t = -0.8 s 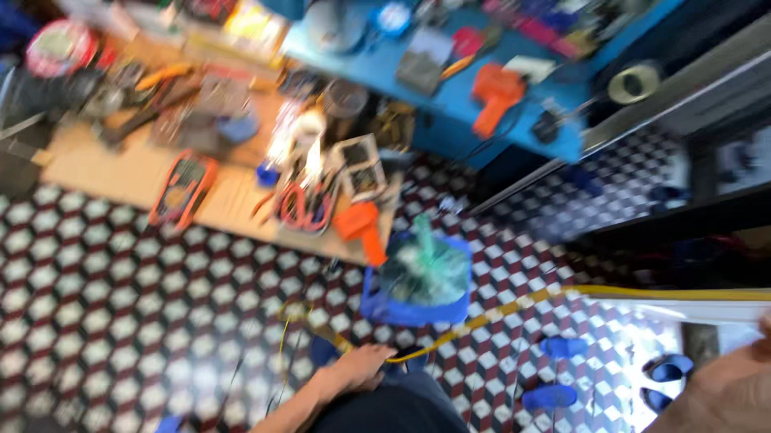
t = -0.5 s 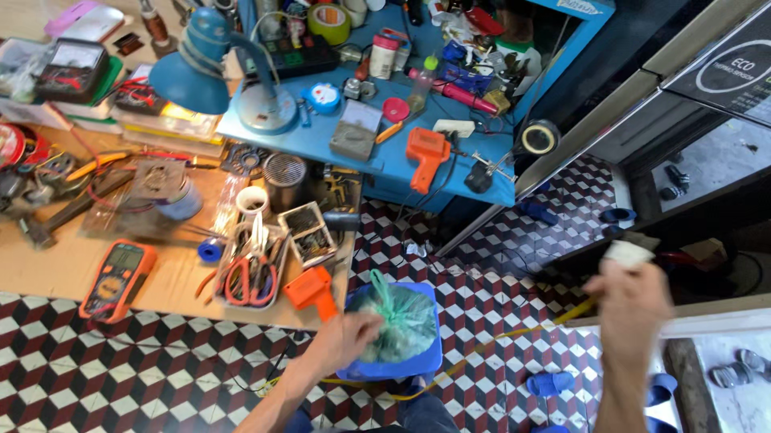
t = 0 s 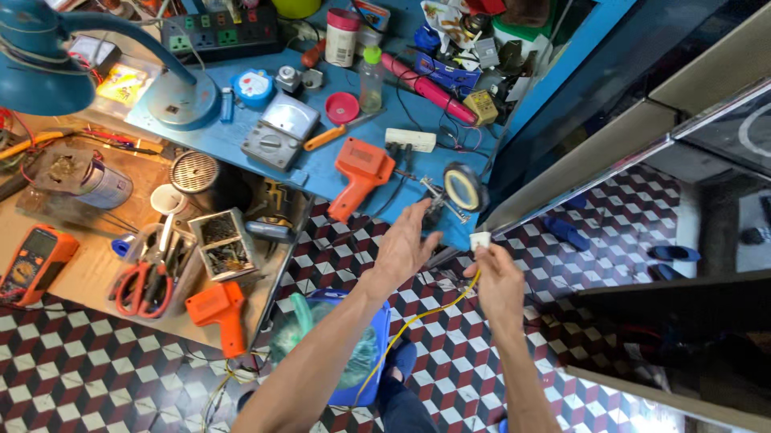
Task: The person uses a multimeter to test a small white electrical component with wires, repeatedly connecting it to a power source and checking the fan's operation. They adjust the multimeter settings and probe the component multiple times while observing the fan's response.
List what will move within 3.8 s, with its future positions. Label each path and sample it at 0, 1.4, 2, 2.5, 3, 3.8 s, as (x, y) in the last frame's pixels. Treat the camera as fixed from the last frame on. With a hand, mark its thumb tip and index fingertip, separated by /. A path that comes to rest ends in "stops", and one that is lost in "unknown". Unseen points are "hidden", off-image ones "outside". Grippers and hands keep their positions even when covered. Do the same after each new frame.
yellow power cord with white plug: (443, 306) (415, 319) (414, 291) (410, 270) (415, 272) (416, 272)
helping-hands magnifier stand: (448, 198) (408, 74) (419, 69) stops
left hand: (434, 230)/(425, 203) (404, 96)/(402, 92) (400, 129)/(388, 115) (406, 147)/(401, 146) (417, 155)/(407, 154) (418, 153)/(406, 155)
right hand: (480, 250)/(475, 247) (449, 247)/(443, 244) (433, 198)/(432, 199) (424, 175)/(430, 177) stops

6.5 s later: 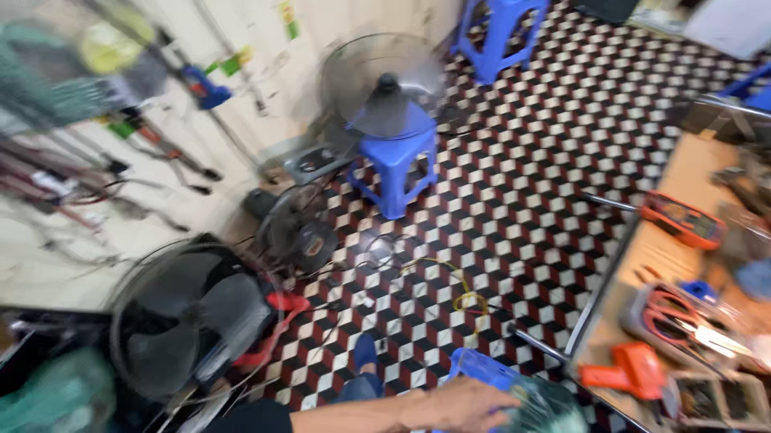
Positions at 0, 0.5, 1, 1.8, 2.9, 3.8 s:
left hand: (499, 415)/(514, 407) (340, 258)/(345, 249) (308, 128)/(296, 115) (325, 111)/(313, 110) (315, 107)/(305, 110) (275, 122)/(270, 126)
right hand: (625, 383)/(652, 382) (487, 275)/(504, 268) (480, 134)/(493, 135) (465, 95)/(477, 108) (451, 95)/(463, 107) (446, 86)/(463, 101)

